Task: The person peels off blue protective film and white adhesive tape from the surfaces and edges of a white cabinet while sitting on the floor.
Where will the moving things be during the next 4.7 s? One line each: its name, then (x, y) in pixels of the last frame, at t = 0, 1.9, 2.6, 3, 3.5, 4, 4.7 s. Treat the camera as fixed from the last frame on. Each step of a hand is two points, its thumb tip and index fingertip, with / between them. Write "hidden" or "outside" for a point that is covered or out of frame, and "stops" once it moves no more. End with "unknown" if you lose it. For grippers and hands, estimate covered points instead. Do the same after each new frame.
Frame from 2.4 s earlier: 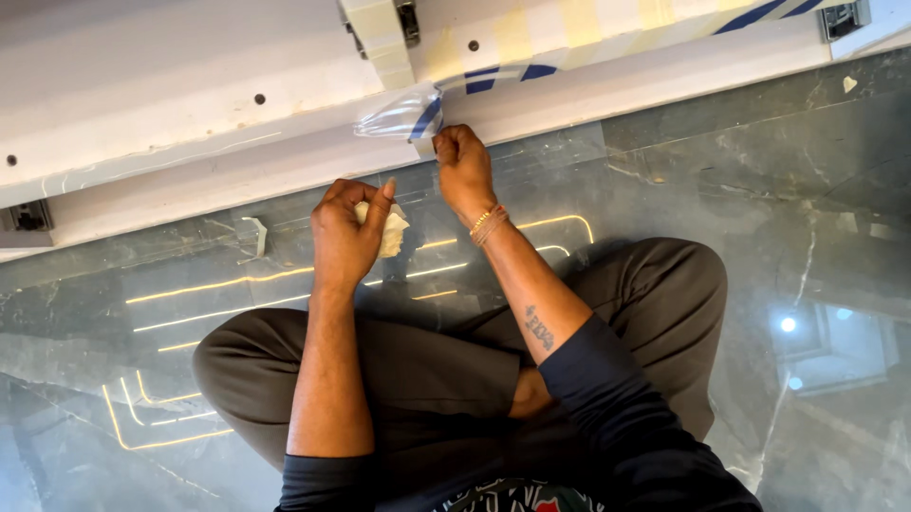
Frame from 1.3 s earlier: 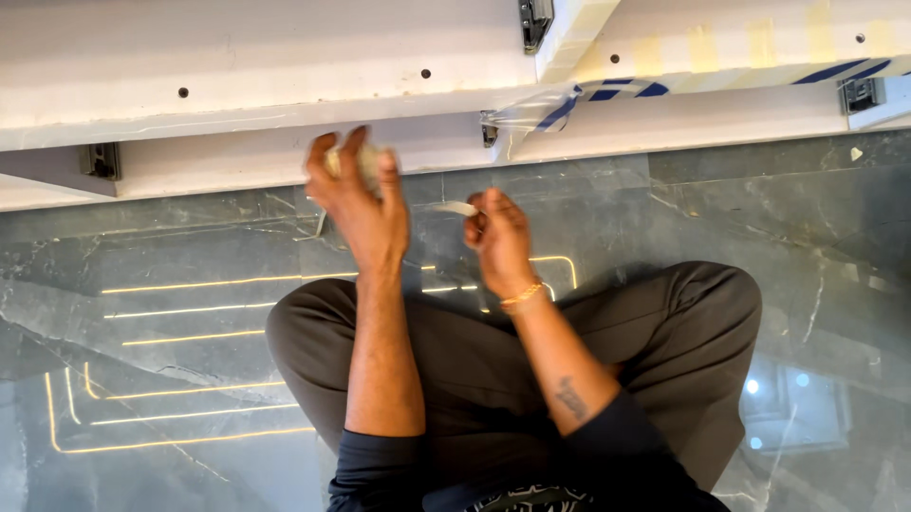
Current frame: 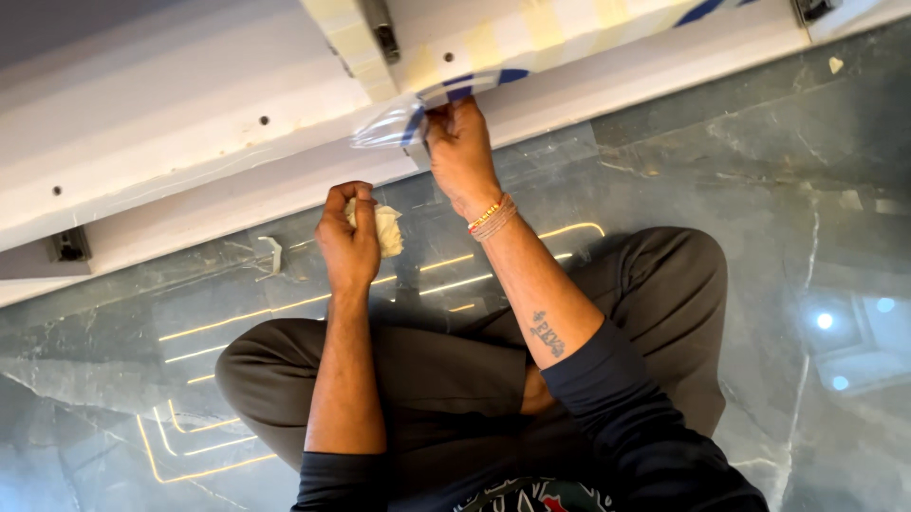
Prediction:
crumpled wad of masking tape: (380, 228) (366, 187) (317, 200) (311, 211) (381, 231) (364, 226) (375, 223)
clear and blue protective film: (420, 117) hidden (427, 112) (427, 112) (427, 112) (457, 107) (506, 103)
left hand: (364, 192)/(365, 192) (323, 175)/(357, 175) (256, 190)/(304, 180) (256, 199)/(295, 184) (372, 191)/(379, 194) (334, 180)/(353, 189) (346, 178)/(361, 187)

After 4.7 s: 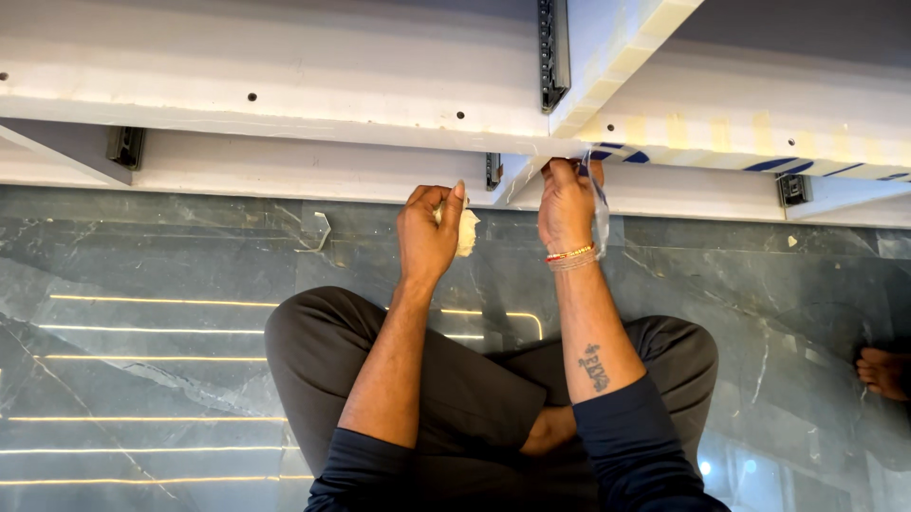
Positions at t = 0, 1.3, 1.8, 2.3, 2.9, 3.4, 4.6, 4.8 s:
crumpled wad of masking tape: (464, 232) (467, 232) (461, 230) (427, 208) (513, 253) (492, 233) (490, 234) (497, 232)
left hand: (461, 188)/(460, 199) (467, 189)/(462, 200) (457, 185)/(457, 197) (405, 169)/(412, 177) (533, 242)/(527, 230) (491, 204)/(495, 189) stops
right hand: (552, 158)/(571, 135) (551, 155)/(560, 140) (560, 168)/(560, 158) (484, 211)/(488, 186) (543, 238)/(547, 208) (663, 120)/(663, 99) (600, 131)/(610, 125) (584, 135)/(593, 132)

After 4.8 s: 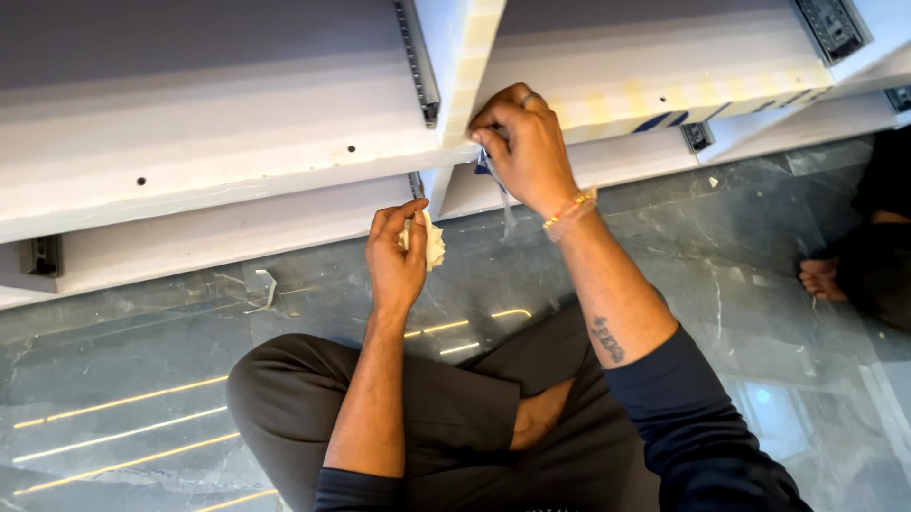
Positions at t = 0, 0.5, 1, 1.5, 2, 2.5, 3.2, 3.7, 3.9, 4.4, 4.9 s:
crumpled wad of masking tape: (430, 243) (433, 243) (440, 248) (437, 249) (435, 247) (457, 265) stops
left hand: (417, 215)/(422, 202) (427, 215)/(429, 199) (436, 218)/(439, 205) (433, 220)/(436, 207) (429, 216)/(433, 206) (460, 230)/(466, 225) stops
right hand: (477, 134)/(484, 130) (499, 199)/(499, 191) (541, 104)/(529, 72) (518, 121)/(526, 105) (527, 133)/(537, 112) (519, 167)/(520, 166) (573, 108)/(560, 77) (557, 107)/(560, 102) (571, 132)/(570, 129) (622, 89)/(626, 59) (592, 104)/(601, 81)

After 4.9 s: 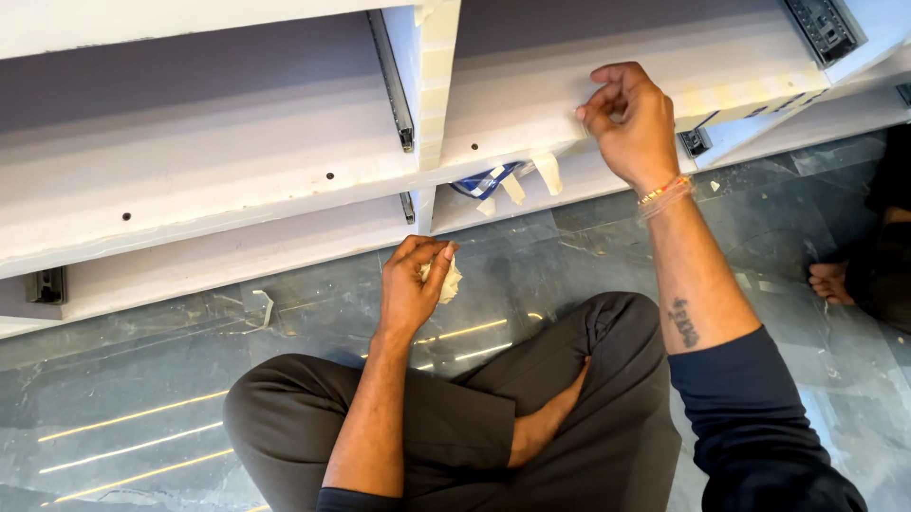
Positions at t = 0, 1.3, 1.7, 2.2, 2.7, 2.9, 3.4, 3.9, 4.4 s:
right hand: (578, 117)/(586, 93) (652, 95)/(651, 56) (630, 98)/(633, 63) (619, 105)/(626, 85) (631, 183)/(631, 178) (696, 138)/(707, 102) (669, 100)/(671, 67) (662, 112)/(663, 110) (657, 145)/(676, 117)

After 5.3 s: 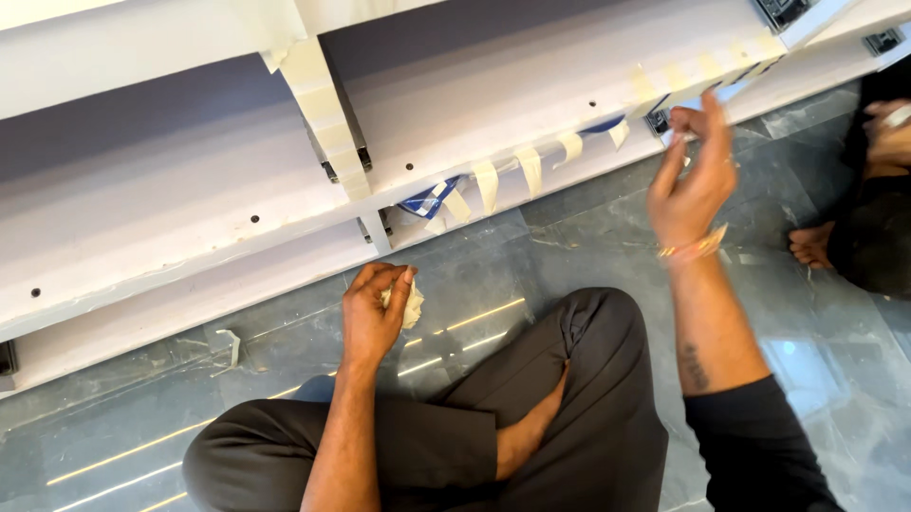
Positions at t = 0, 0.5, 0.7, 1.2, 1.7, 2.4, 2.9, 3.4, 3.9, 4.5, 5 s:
right hand: (671, 121)/(691, 87) (649, 71)/(649, 47) (636, 67)/(640, 62) (643, 68)/(648, 57) (639, 87)/(648, 67) (714, 96)/(727, 65) (687, 73)/(680, 46) (677, 72)/(681, 71) (675, 108)/(677, 109) (713, 53)/(716, 17) (689, 66)/(701, 39)

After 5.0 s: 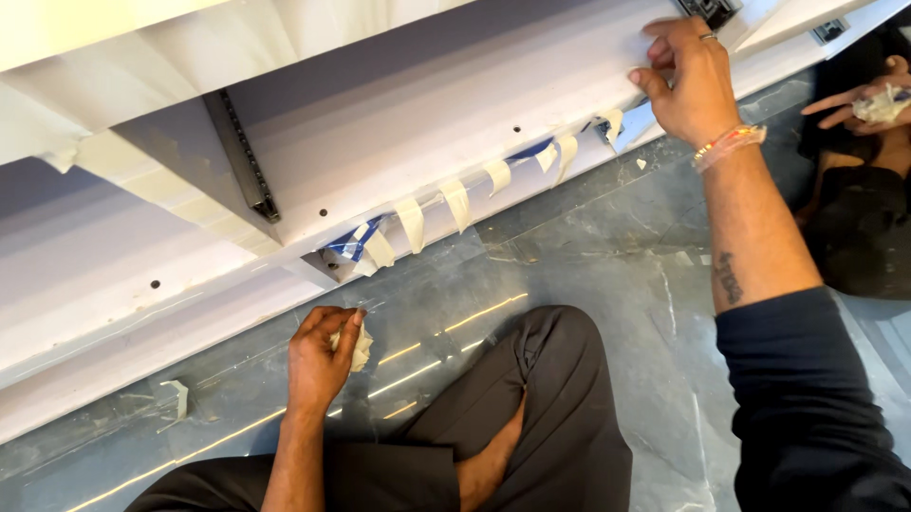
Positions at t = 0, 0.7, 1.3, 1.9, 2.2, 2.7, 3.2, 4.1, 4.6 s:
right hand: (641, 72)/(649, 43) (658, 79)/(660, 80) (725, 69)/(729, 42) (697, 51)/(681, 36) (694, 53)/(682, 34) (675, 55)/(672, 60) (730, 77)/(727, 64) (694, 117)/(716, 83) (686, 82)/(685, 86)

